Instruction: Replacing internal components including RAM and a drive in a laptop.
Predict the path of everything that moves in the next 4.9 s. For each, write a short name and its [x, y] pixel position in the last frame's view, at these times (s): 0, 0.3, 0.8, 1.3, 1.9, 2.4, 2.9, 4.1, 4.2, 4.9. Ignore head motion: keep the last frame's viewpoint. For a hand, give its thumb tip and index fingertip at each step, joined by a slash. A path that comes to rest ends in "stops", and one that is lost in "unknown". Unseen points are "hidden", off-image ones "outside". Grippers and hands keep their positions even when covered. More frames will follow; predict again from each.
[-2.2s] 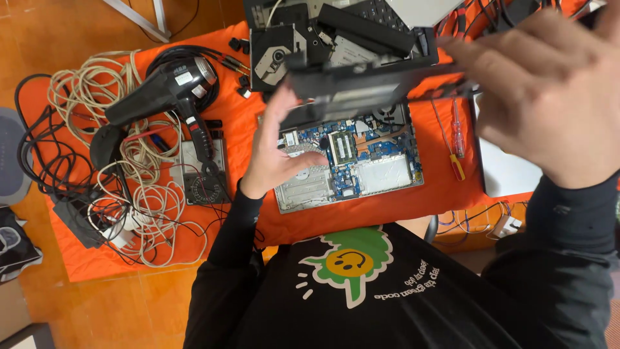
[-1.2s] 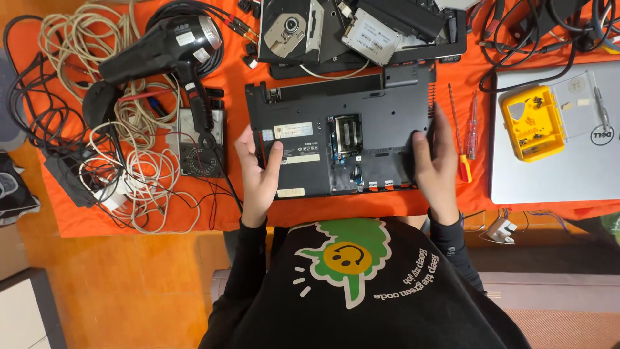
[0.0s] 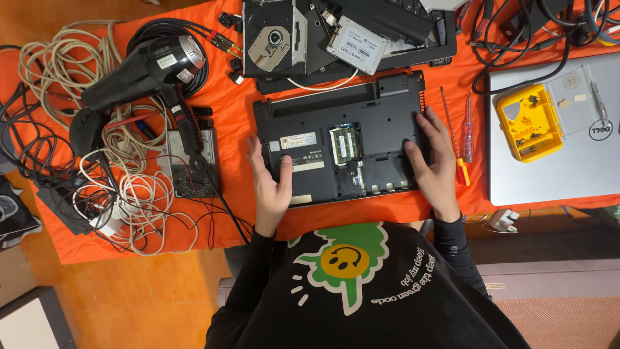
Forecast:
left hand: [287, 160]/[259, 138] [290, 163]/[262, 139] [293, 161]/[261, 137] [294, 163]/[262, 138] [300, 144]/[275, 116] [303, 141]/[282, 111] [329, 148]/[298, 117] [284, 155]/[264, 128] [301, 155]/[271, 130] [345, 164]/[324, 133]
right hand: [408, 145]/[418, 116] [411, 147]/[422, 116] [410, 144]/[421, 114] [414, 143]/[424, 115] [399, 120]/[409, 88] [397, 118]/[401, 88] [413, 121]/[412, 97] [432, 123]/[432, 100] [439, 127]/[436, 104] [382, 144]/[385, 115]

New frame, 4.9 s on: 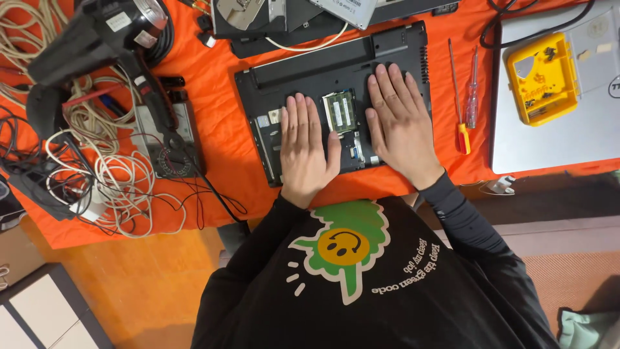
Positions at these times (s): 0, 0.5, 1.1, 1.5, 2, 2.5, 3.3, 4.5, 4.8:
left hand: [332, 134]/[307, 101] [278, 104]/[263, 85] [292, 81]/[253, 48] [296, 94]/[248, 65] [311, 123]/[266, 97] [357, 125]/[341, 87] [305, 130]/[285, 94] [233, 34]/[231, 11] [211, 34]/[240, 16]
right hand: [371, 109]/[373, 75] [380, 70]/[378, 42] [367, 34]/[366, 26] [386, 37]/[381, 26] [389, 71]/[383, 61] [370, 105]/[366, 86] [408, 94]/[399, 78] outside outside

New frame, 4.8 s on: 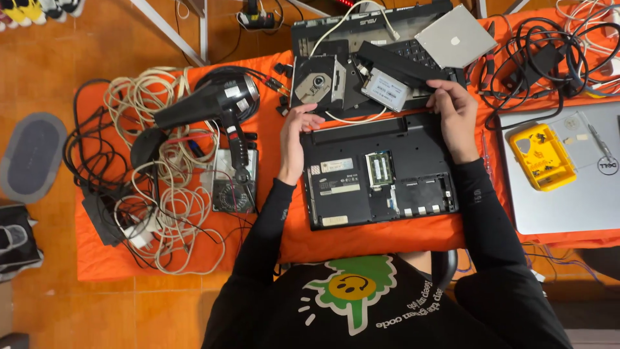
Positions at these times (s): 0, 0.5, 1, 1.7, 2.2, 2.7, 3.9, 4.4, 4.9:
left hand: [295, 115]/[314, 108] [297, 117]/[320, 116] [295, 117]/[318, 115] [311, 122]/[318, 111] [304, 136]/[306, 131] [301, 125]/[306, 123] [317, 131]/[316, 126] stops
right hand: [439, 90]/[429, 83] [439, 94]/[428, 87] [441, 94]/[431, 88] [456, 91]/[447, 87] [414, 125]/[410, 118] [422, 115]/[412, 110] stops

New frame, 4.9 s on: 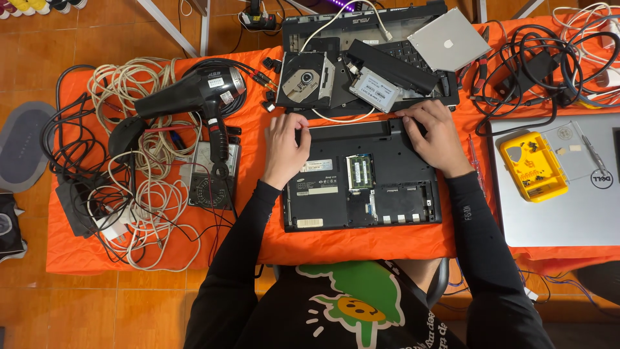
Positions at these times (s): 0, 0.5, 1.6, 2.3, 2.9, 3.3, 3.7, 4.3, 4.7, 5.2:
left hand: [304, 130]/[304, 126] [304, 130]/[304, 127] [303, 128]/[300, 125] [303, 128]/[298, 125] [304, 129]/[299, 126] [304, 129]/[299, 126] [309, 136]/[301, 128] [327, 168]/[302, 139] [332, 183]/[307, 155] [342, 194]/[316, 164]
right hand: [407, 120]/[400, 113] [406, 119]/[399, 112] [405, 119]/[399, 112] [406, 118]/[400, 111] [406, 119]/[400, 113] [406, 119]/[400, 113] [402, 127]/[400, 115] [393, 148]/[402, 121] [408, 167]/[410, 145] [400, 190]/[411, 162]

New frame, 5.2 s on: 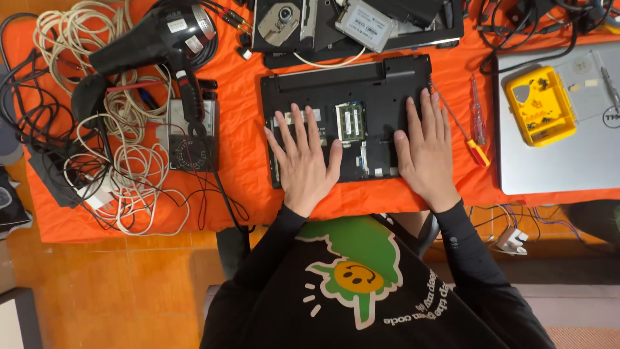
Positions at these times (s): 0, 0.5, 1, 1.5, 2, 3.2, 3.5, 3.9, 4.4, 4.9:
black laptop bottom cover: [349, 122] [350, 118] [332, 126] stops
silver SSD with white label: [365, 25] [365, 25] [365, 25] [365, 25] [365, 21] [279, 72] [271, 67] [268, 69] [283, 75] [319, 101]
black drive caddy bracket: hidden hidden hidden hidden hidden [321, 26] [331, 34] [339, 17] [351, 64] [341, 79]
left hand: [335, 141]/[305, 109] [300, 139]/[296, 134] [259, 60]/[255, 42] [256, 61]/[255, 44] [258, 60]/[255, 43] [269, 72]/[291, 55] [239, 65]/[270, 43] [232, 67]/[269, 45] [254, 73]/[274, 60] [301, 89]/[306, 65]
right hand: [399, 133]/[412, 100] [436, 125]/[429, 107] [437, 123]/[429, 108] [433, 120]/[431, 104] [368, 51]/[374, 19] [293, 101]/[288, 65] [332, 42]/[345, 38] [363, 20]/[369, 23] [381, 36]/[378, 33] [349, 62]/[338, 56]

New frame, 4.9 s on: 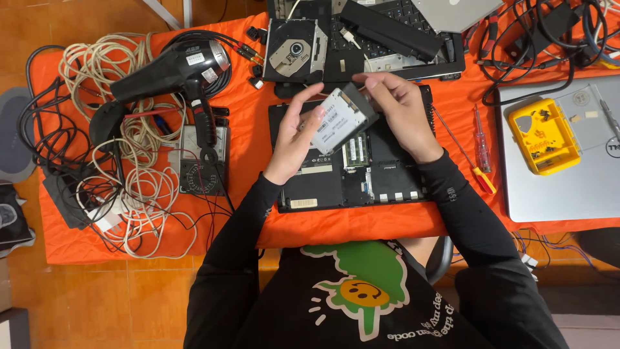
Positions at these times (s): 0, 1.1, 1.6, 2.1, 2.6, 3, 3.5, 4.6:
silver SSD with white label: [335, 121] [328, 135] [334, 139] [333, 139] [344, 104] [363, 103] [350, 131] [337, 150]
black drive caddy bracket: [360, 104] [319, 112] [323, 111] [322, 110] [301, 112] [324, 130] [320, 146] [329, 152]
left hand: [321, 112]/[325, 89] [302, 121]/[333, 111] [308, 119]/[328, 103] [311, 128]/[332, 117] [307, 138]/[316, 105] [304, 116]/[344, 122] [312, 121]/[348, 138] [319, 126]/[349, 138]
right hand: [367, 87]/[356, 81] [328, 173]/[329, 98] [337, 168]/[328, 109] [335, 171]/[332, 108] [360, 117]/[358, 117] [389, 87]/[372, 87] [364, 110]/[355, 103] [344, 129]/[344, 120]

